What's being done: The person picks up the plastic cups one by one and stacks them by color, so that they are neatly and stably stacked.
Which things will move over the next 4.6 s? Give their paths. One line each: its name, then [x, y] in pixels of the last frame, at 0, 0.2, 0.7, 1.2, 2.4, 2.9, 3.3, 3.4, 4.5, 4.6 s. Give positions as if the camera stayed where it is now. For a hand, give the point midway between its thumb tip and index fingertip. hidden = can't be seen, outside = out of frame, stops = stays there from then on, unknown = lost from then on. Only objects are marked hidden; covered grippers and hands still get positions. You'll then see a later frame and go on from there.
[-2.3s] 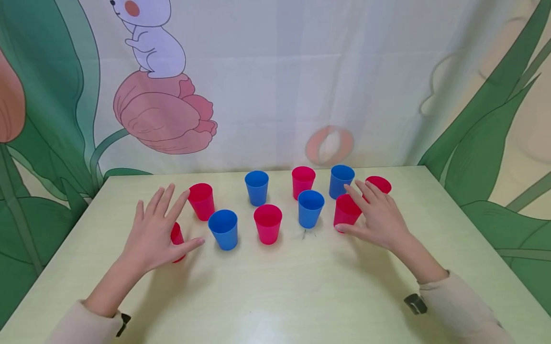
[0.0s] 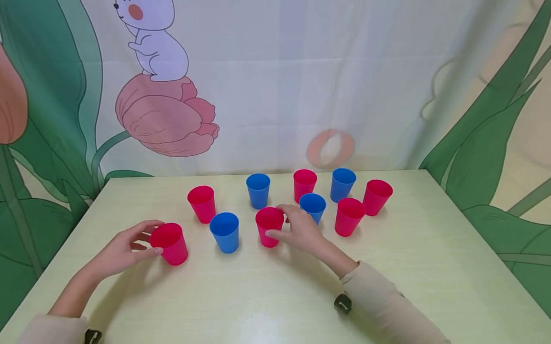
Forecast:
red plastic cup: [269, 226] [269, 226] [268, 222] [264, 218] [233, 211] [217, 210] [203, 211] [200, 211] [172, 212] [170, 213]
right hand: [272, 216] [272, 216] [271, 212] [267, 207] [238, 200] [224, 199] [212, 200] [209, 200] [183, 201] [181, 201]

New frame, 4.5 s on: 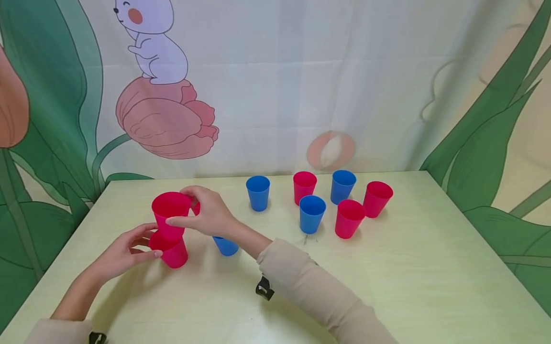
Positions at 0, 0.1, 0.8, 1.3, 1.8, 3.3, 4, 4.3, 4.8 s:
red plastic cup: [171, 215] [170, 215] [164, 226] [164, 234] [165, 238] stops
right hand: [183, 204] [181, 204] [176, 216] [175, 224] [175, 228] [189, 222] [210, 217] [222, 216] [242, 215]

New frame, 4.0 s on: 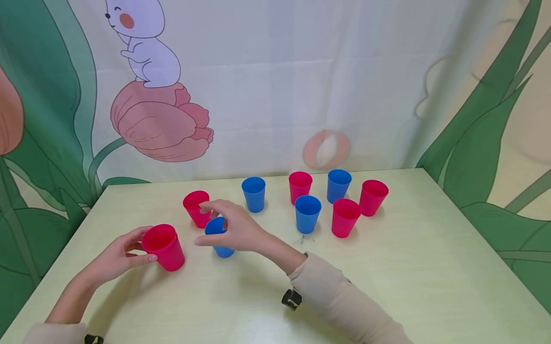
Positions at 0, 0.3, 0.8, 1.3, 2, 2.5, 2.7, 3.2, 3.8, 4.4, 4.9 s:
right hand: [205, 219] [216, 218] [237, 216] [260, 216] [293, 216] [315, 214] [323, 211] [340, 206] [344, 206] stops

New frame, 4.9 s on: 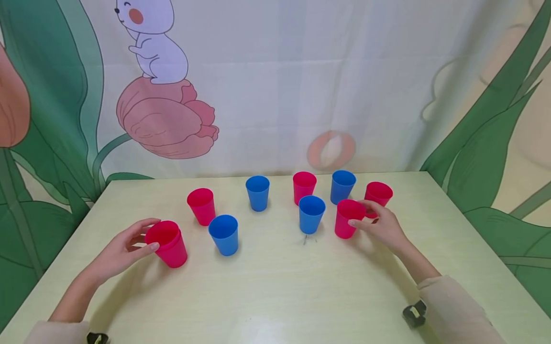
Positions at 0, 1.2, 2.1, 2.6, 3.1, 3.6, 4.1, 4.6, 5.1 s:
red plastic cup: [349, 219] [331, 217] [297, 213] [285, 214] [273, 215] [255, 216] [238, 214] [218, 210] [200, 210]
right hand: [348, 207] [331, 205] [302, 201] [290, 202] [277, 204] [262, 203] [246, 201] [227, 197] [210, 196]

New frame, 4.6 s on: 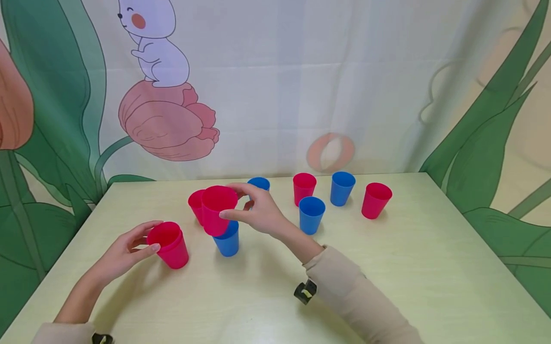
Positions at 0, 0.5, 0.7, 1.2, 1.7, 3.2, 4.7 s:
red plastic cup: [219, 210] [201, 210] [195, 208] [181, 208] [170, 211] [162, 229] [164, 235]
right hand: [227, 198] [211, 197] [205, 196] [193, 196] [182, 200] [173, 217] [182, 220]

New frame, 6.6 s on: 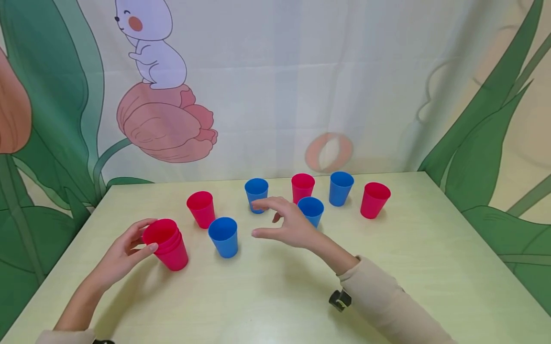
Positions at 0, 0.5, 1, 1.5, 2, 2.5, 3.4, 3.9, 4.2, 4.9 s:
right hand: [254, 214] [279, 208] [303, 202] [325, 201] [338, 202] [359, 195] [377, 191] stops

